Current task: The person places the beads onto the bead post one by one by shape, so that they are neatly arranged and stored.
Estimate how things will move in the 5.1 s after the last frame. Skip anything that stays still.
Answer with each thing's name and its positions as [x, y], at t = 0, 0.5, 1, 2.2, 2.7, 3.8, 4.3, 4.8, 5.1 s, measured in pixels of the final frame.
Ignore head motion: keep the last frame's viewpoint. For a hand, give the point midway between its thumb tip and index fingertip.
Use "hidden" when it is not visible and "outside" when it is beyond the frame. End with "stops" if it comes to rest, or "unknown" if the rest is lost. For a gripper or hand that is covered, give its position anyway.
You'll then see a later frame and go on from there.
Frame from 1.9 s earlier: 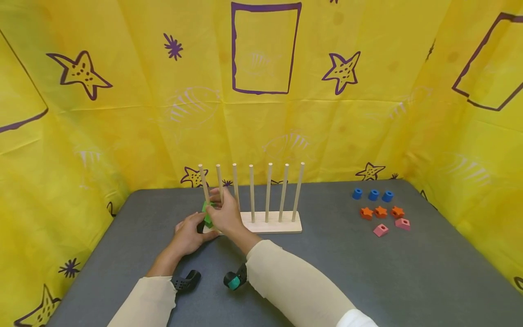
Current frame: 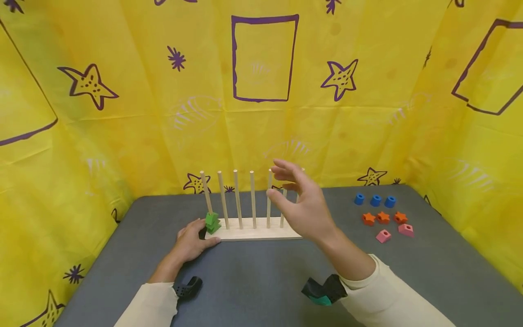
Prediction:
pink diamond bead: [383, 236] [383, 236] [383, 236] [384, 232] [382, 215] [346, 168] [302, 151] [269, 150] [252, 153]
right hand: [268, 178] [336, 186] [385, 197] [384, 230] [380, 214] [341, 168] [296, 153] [261, 151] [244, 153]

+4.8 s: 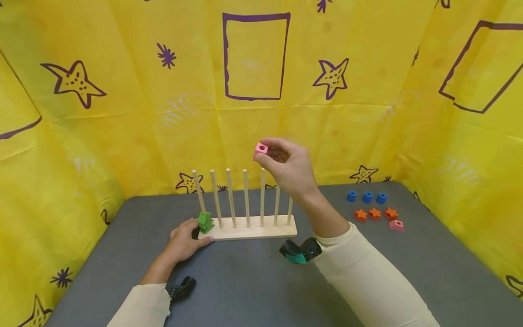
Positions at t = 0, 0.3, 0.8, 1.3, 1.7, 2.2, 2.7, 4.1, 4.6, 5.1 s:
pink diamond bead: [261, 149] [245, 152] [230, 161] [230, 166] [228, 167] [228, 179] [230, 192] [233, 220] [234, 226] [234, 227]
right hand: [254, 150] [237, 152] [225, 161] [222, 166] [220, 167] [224, 177] [225, 191] [229, 220] [234, 221] [255, 206]

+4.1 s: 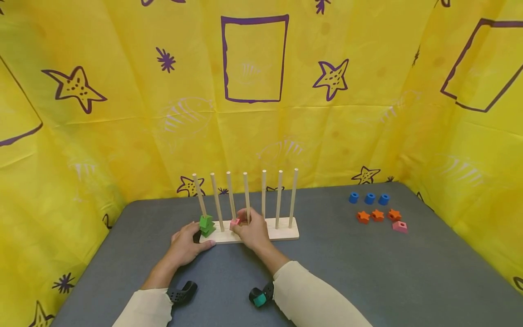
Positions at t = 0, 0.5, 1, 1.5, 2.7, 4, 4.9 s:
pink diamond bead: [400, 226] [400, 226] [400, 226] [400, 226] [400, 226] [403, 215] [372, 181]
right hand: [230, 223] [236, 224] [255, 208] [310, 195] [412, 210] [404, 212] [369, 180]

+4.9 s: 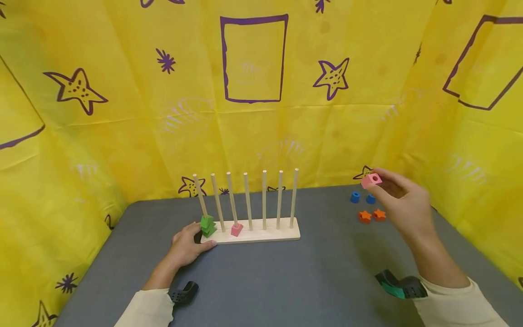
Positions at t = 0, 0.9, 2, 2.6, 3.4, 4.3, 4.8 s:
pink diamond bead: [371, 181] [293, 157] [229, 165] [227, 175] [228, 189] [233, 212] [235, 223]
right hand: [370, 180] [289, 156] [222, 164] [221, 175] [224, 189] [228, 212] [230, 221]

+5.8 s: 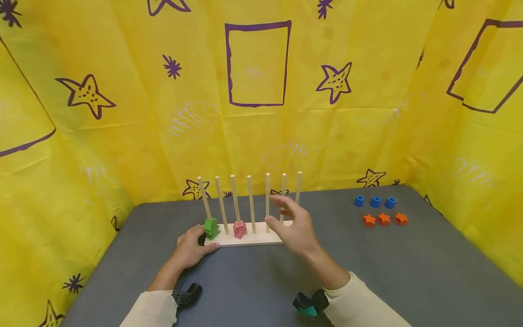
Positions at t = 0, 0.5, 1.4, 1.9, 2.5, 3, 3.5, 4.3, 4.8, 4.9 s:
orange star bead: [369, 221] [369, 221] [369, 221] [369, 221] [369, 221] [369, 219] [362, 211] [341, 191] [325, 166] [320, 162]
right hand: [265, 209] [329, 190] [370, 201] [372, 207] [369, 213] [365, 215] [358, 208] [339, 187] [323, 166] [317, 162]

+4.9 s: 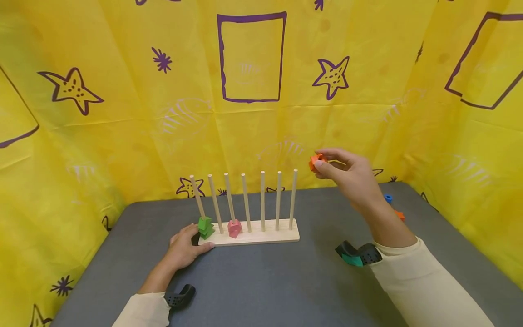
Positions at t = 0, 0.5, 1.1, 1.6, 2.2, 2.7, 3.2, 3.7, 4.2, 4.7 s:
orange star bead: [315, 162] [285, 153] [264, 160] [263, 168] [263, 179] [263, 192] [263, 202] [264, 212] [264, 223] [263, 225]
right hand: [313, 160] [279, 150] [256, 157] [256, 165] [259, 175] [258, 190] [257, 201] [258, 212] [259, 223] [260, 224]

